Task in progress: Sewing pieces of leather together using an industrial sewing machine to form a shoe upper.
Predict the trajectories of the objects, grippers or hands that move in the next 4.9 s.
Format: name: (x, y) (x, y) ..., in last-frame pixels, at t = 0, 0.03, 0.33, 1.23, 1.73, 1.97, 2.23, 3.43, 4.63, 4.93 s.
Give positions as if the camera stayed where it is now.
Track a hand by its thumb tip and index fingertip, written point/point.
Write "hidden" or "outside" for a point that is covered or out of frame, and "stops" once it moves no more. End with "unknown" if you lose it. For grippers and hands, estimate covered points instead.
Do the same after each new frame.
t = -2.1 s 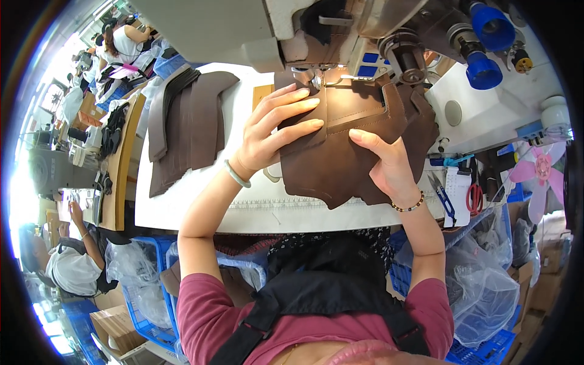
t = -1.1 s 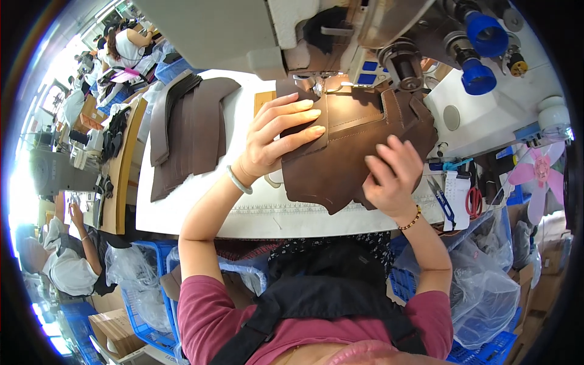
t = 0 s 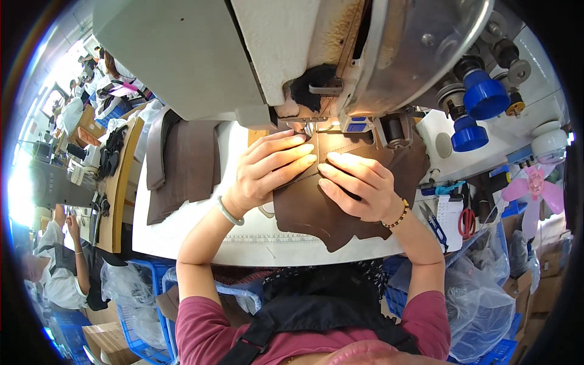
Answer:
brown leather shoe upper with stitched strip: (328, 187) (328, 187) (321, 183) (330, 177) (328, 177) (330, 176) (326, 172) (327, 173) (324, 171) (325, 168)
left hand: (300, 173)/(310, 154) (300, 174)/(310, 155) (302, 171)/(310, 151) (293, 167)/(308, 151) (298, 169)/(311, 154) (297, 169)/(311, 154) (293, 164)/(309, 149) (278, 157)/(309, 146) (285, 162)/(309, 152) (285, 160)/(310, 150)
right hand: (329, 187)/(326, 184) (329, 187)/(326, 183) (331, 184)/(324, 177) (390, 142)/(383, 128) (376, 118)/(373, 118) (385, 123)/(381, 122) (378, 117)/(375, 125) (372, 170)/(356, 154) (339, 193)/(320, 177) (338, 192)/(319, 178)

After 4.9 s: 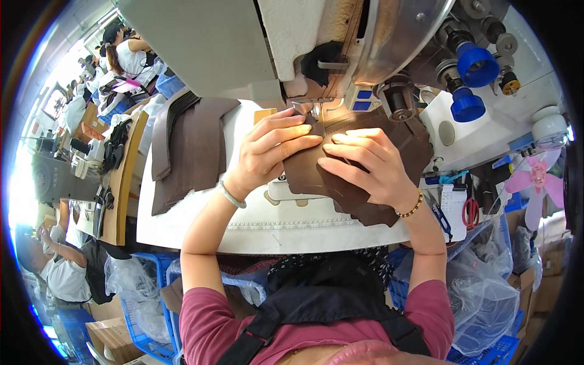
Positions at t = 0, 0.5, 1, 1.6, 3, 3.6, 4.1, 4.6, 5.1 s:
brown leather shoe upper with stitched strip: (330, 153) (327, 153) (325, 147) (323, 146) (323, 141) stops
left hand: (290, 147)/(315, 136) (289, 147)/(315, 134) (283, 145)/(312, 130) (281, 142)/(312, 127) (289, 142)/(299, 123) (278, 144)/(297, 125) (278, 142)/(300, 125) (280, 143)/(299, 126) (283, 139)/(299, 122)
right hand: (343, 177)/(325, 162) (341, 176)/(324, 160) (338, 173)/(321, 156) (337, 172)/(322, 151) (336, 160)/(322, 144) (338, 161)/(325, 141) (334, 158)/(326, 141) stops

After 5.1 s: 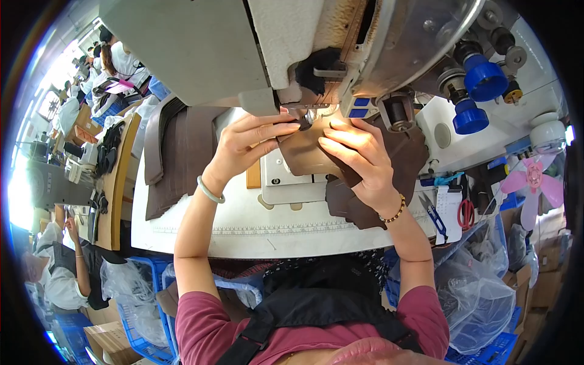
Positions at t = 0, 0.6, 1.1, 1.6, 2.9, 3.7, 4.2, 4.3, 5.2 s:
left hand: (278, 142)/(293, 125) (292, 154)/(307, 140) (295, 154)/(312, 140) (299, 155)/(313, 139) (291, 153)/(312, 136) (286, 154)/(307, 140) (286, 152)/(307, 140) (286, 151)/(307, 139) (293, 146)/(311, 134)
right hand: (333, 160)/(325, 143) (359, 146)/(343, 129) (393, 91)/(375, 108) (365, 105)/(367, 120) (337, 157)/(345, 151) (328, 160)/(341, 148) (328, 160)/(339, 144) (329, 160)/(339, 142) (335, 154)/(343, 137)

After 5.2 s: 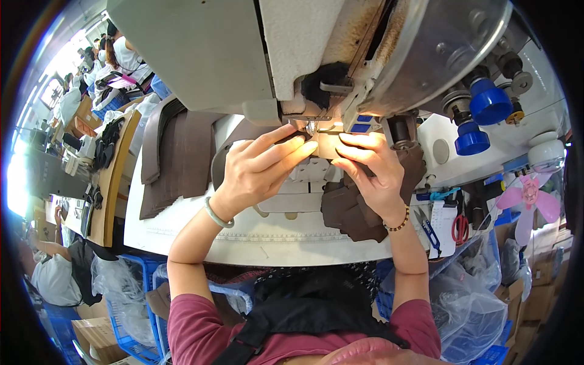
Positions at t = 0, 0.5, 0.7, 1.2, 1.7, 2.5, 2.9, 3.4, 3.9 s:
brown leather shoe upper with stitched strip: (322, 144) (321, 138) (321, 138) (316, 130) (316, 129) (315, 131) (261, 135) (158, 127) (135, 171)
left hand: (291, 156)/(310, 145) (288, 155)/(306, 142) (287, 155)/(303, 143) (289, 147)/(296, 132) (290, 145)/(296, 132) (288, 144)/(297, 132) (251, 121)/(276, 117) (183, 140)/(180, 124) (178, 174)/(180, 161)
right hand: (333, 165)/(342, 149) (336, 155)/(348, 145) (336, 155)/(349, 145) (342, 143)/(351, 136) (342, 142)/(352, 135) (343, 143)/(349, 136) (344, 142)/(349, 134) (374, 127)/(374, 123) (380, 125)/(377, 120)

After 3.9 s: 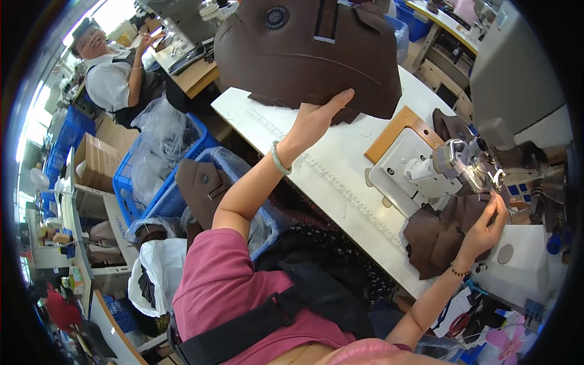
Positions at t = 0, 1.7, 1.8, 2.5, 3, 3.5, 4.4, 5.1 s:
curved brown leather strip: (320, 48) (320, 48) (320, 40) (373, 64) (370, 140) (367, 167) (380, 210) (413, 214)
brown leather panel with round badge: hidden (468, 220) (468, 220) (465, 223) (485, 234) (453, 222) hidden (447, 219)
left hand: (348, 93)/(352, 86) (313, 58)/(303, 46) (329, 41)/(312, 26) (375, 81)/(370, 52) (391, 121)/(386, 97) (388, 130)/(407, 116) (394, 171)/(418, 155) (409, 192)/(450, 183)
right hand: (493, 201)/(493, 196) (500, 204)/(503, 203) (504, 205)/(507, 204) (477, 188)/(498, 181) (511, 215)/(515, 216) (475, 210)/(473, 213) unknown

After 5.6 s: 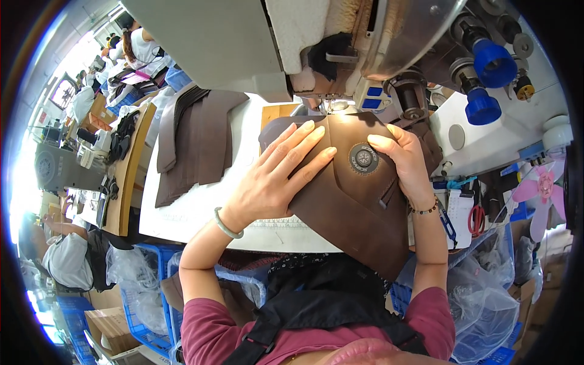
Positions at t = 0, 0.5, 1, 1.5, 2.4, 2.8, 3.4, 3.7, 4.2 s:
curved brown leather strip: (324, 203) (324, 201) (321, 191) (321, 190) (321, 193) (320, 187) (331, 200) (319, 206) (323, 205)
brown leather panel with round badge: (370, 173) (370, 172) (373, 166) (373, 168) (373, 170) (373, 164) (368, 164) (361, 167) (361, 166)
left hand: (306, 190)/(329, 150) (301, 195)/(332, 150) (297, 189)/(332, 142) (296, 189)/(332, 143) (296, 189)/(332, 143) (296, 184)/(330, 139) (312, 187)/(333, 149) (309, 182)/(317, 156) (318, 190)/(320, 162)
right hand: (372, 139)/(361, 133) (374, 138)/(363, 134) (376, 130)/(365, 126) (375, 133)/(365, 127) (374, 135)/(362, 129) (373, 130)/(363, 126) (358, 152)/(352, 134) (360, 155)/(347, 133) (359, 157)/(347, 132)

